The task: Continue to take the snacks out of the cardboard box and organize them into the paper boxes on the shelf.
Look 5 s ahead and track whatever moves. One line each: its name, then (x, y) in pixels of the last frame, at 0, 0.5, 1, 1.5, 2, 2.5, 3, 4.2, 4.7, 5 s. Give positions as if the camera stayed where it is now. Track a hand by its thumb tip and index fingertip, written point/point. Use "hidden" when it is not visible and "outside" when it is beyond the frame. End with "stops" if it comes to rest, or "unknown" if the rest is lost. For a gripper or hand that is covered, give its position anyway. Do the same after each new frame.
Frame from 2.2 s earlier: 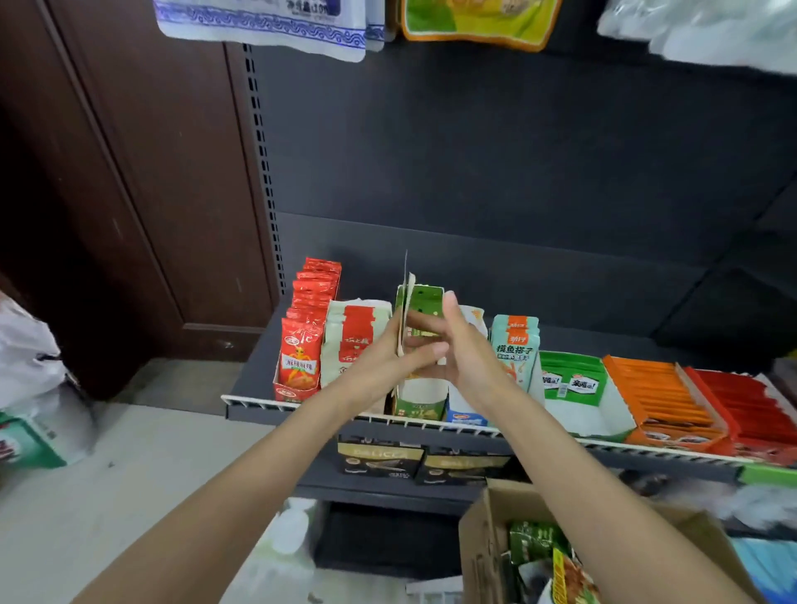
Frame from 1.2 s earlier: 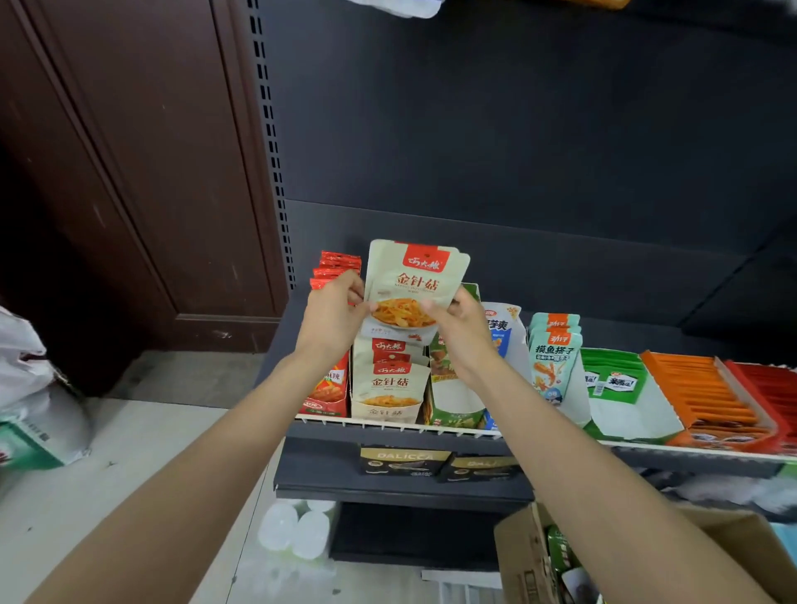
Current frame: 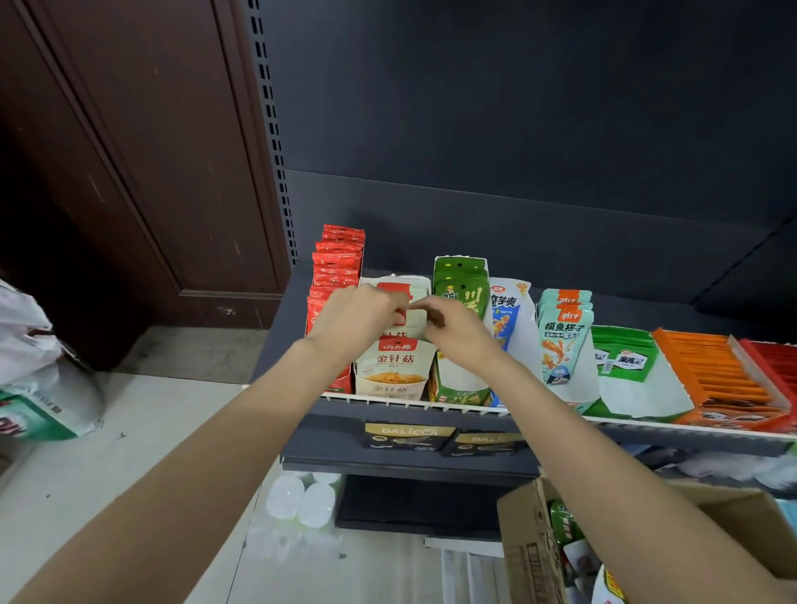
pale green enoki mushroom packets: (398, 321) (403, 324) (417, 316) hidden hidden hidden hidden hidden hidden hidden
pale green enoki mushroom packet: hidden hidden hidden hidden (725, 585) (711, 578) (711, 559) (511, 320) (479, 244) (461, 232)
left hand: (405, 303)/(405, 301) (388, 311)/(403, 303) (555, 405)/(551, 396) (657, 567)/(631, 528) (657, 580)/(632, 537) outside/(622, 546) (679, 531)/(668, 557) (505, 315)/(497, 299) (413, 298)/(386, 259) (410, 345)/(390, 283)
right hand: (424, 326)/(407, 310) (428, 332)/(418, 330) (585, 414)/(571, 406) (715, 551)/(670, 516) (705, 539)/(714, 542) (710, 540)/(687, 524) (723, 505)/(724, 508) (535, 352)/(530, 312) (480, 261)/(483, 242) (453, 256)/(460, 237)

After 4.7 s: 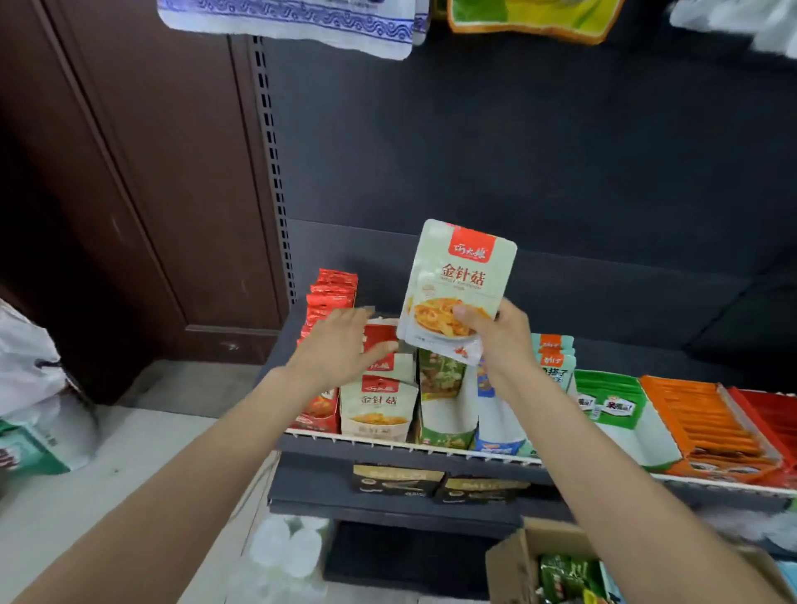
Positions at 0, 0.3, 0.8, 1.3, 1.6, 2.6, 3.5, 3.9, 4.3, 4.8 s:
pale green enoki mushroom packet: (456, 291) (440, 280) (401, 306) (378, 350) (385, 353) hidden hidden hidden hidden hidden
dark green snack packet with yellow strip: outside outside outside outside outside outside outside (589, 535) (535, 470) (498, 359)
blue and white konjac snack packet: outside outside outside outside outside outside outside outside (633, 568) (425, 408)
left hand: (394, 340)/(372, 303) (391, 386)/(376, 325) (371, 392)/(387, 354) (365, 387)/(381, 355) (381, 376)/(381, 346) outside outside (581, 584)/(592, 598) (570, 494)/(550, 488) (424, 371)/(413, 370)
right hand: (456, 307)/(460, 290) (433, 302)/(440, 284) (396, 325)/(399, 305) (390, 341)/(379, 332) (394, 341)/(383, 329) outside outside (670, 585)/(661, 569) (623, 495)/(585, 473) (509, 357)/(516, 348)

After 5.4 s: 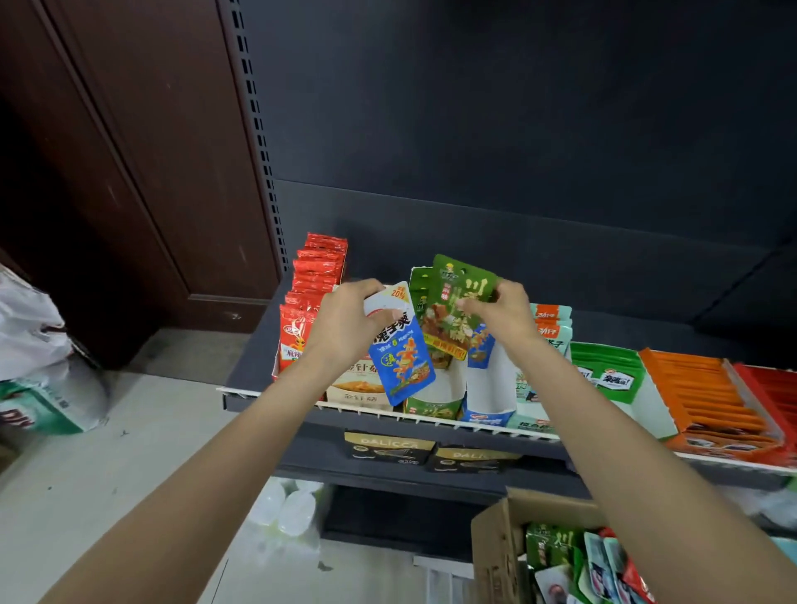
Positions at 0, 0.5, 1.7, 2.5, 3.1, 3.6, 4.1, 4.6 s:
dark green snack packet with yellow strip: (457, 308) (443, 327) (428, 338) stops
blue and white konjac snack packet: (398, 345) (412, 346) (480, 334) (469, 321) stops
bunch of teal fish snack packets: hidden hidden hidden (633, 577) (612, 560) (662, 559) (649, 500) (542, 373)
left hand: (399, 307)/(390, 304) (414, 311)/(410, 308) (476, 300)/(493, 277) (615, 547)/(609, 538) (603, 553)/(581, 551) (634, 543)/(621, 532) (630, 544)/(594, 490) (526, 416)/(500, 384)
right hand: (457, 303)/(460, 294) (451, 324)/(456, 302) (522, 332)/(511, 311) (657, 562)/(637, 536) (671, 603)/(652, 552) (681, 584)/(671, 566) (684, 509)/(674, 497) (563, 378)/(544, 364)

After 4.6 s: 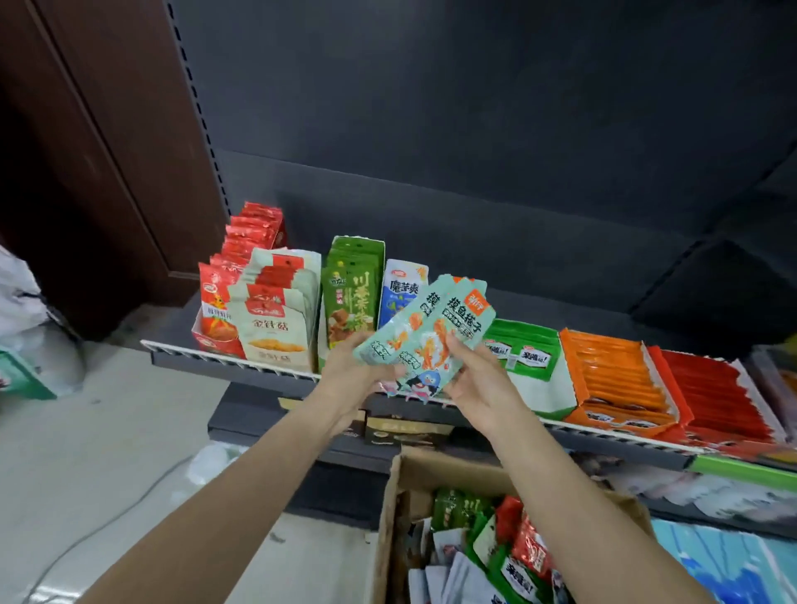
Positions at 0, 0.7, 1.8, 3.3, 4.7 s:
bunch of teal fish snack packets: (430, 334) (462, 304) (452, 332) (457, 339) hidden
bunch of red spicy snack packets: (528, 542) (528, 542) (528, 542) (544, 535) (451, 351)
left hand: (406, 372)/(392, 343) (425, 289)/(439, 268) (434, 305)/(439, 268) (492, 531)/(481, 511) (430, 337)/(408, 311)
right hand: (441, 336)/(435, 326) (461, 308)/(464, 290) (468, 326)/(475, 295) (545, 538)/(554, 530) (470, 327)/(483, 317)

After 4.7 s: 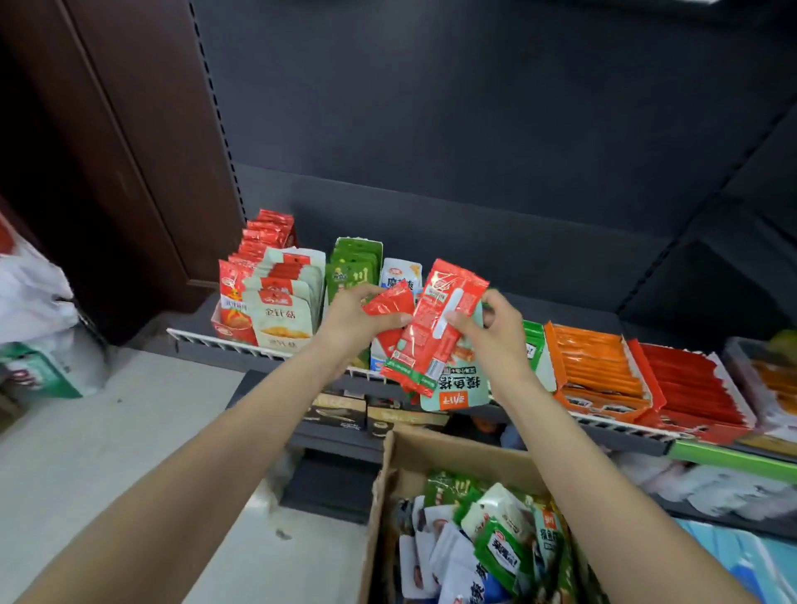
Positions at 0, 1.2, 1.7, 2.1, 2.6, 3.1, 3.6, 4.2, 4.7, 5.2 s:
bunch of red spicy snack packets: (430, 326) (355, 288) (323, 280) (326, 282) (324, 321) (330, 322) (346, 315) (384, 304) (377, 322) (275, 262)
teal fish snack packet: (457, 374) (412, 360) (435, 381) (431, 392) (426, 362) (411, 347) (427, 311) (443, 323) stops
left hand: (413, 316)/(396, 296) (358, 275)/(364, 275) (328, 254)/(324, 262) (327, 255)/(326, 265) (368, 333)/(345, 326) (382, 301)/(376, 297) (375, 276)/(378, 282) (397, 283)/(397, 279) (384, 296)/(376, 287) (278, 255)/(273, 238)
right hand: (447, 307)/(457, 298) (380, 305)/(381, 313) (431, 315)/(407, 311) (373, 302)/(377, 320) (362, 294)/(368, 293) (384, 271)/(390, 267) (431, 314)/(448, 318) (462, 297)/(443, 288) (431, 315)/(418, 283) (278, 287)/(283, 271)

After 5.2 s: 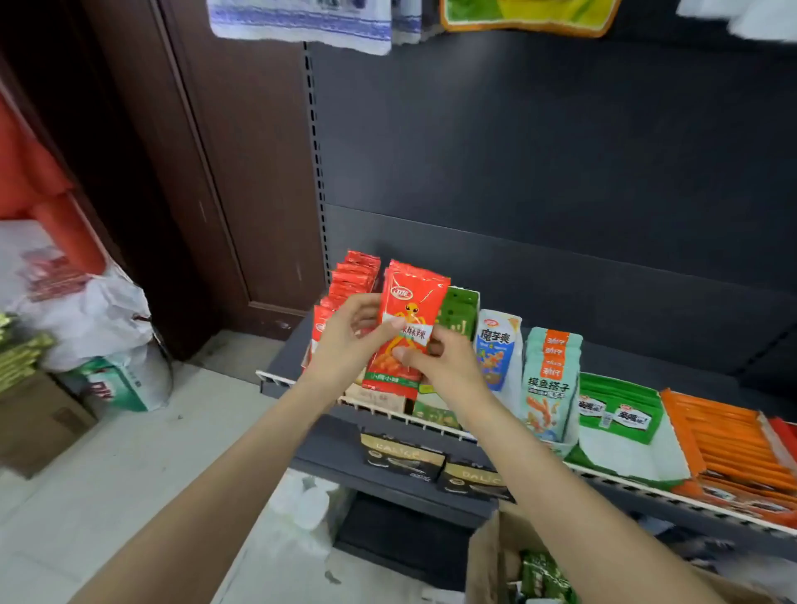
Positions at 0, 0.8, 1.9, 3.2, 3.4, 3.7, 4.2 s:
bunch of red spicy snack packets: (405, 330) (335, 252) (325, 302) (311, 299) (309, 302) (319, 307) (312, 318)
left hand: (400, 318)/(392, 298) (309, 343)/(324, 320) (302, 330)/(315, 320) (296, 329)/(307, 322) (296, 330)/(307, 322) (297, 328)/(309, 321) (301, 326)/(314, 300)
right hand: (392, 349)/(398, 332) (324, 273)/(338, 262) (323, 295)/(336, 281) (310, 295)/(309, 277) (308, 295)/(313, 286) (318, 304)/(325, 297) (314, 307)/(318, 303)

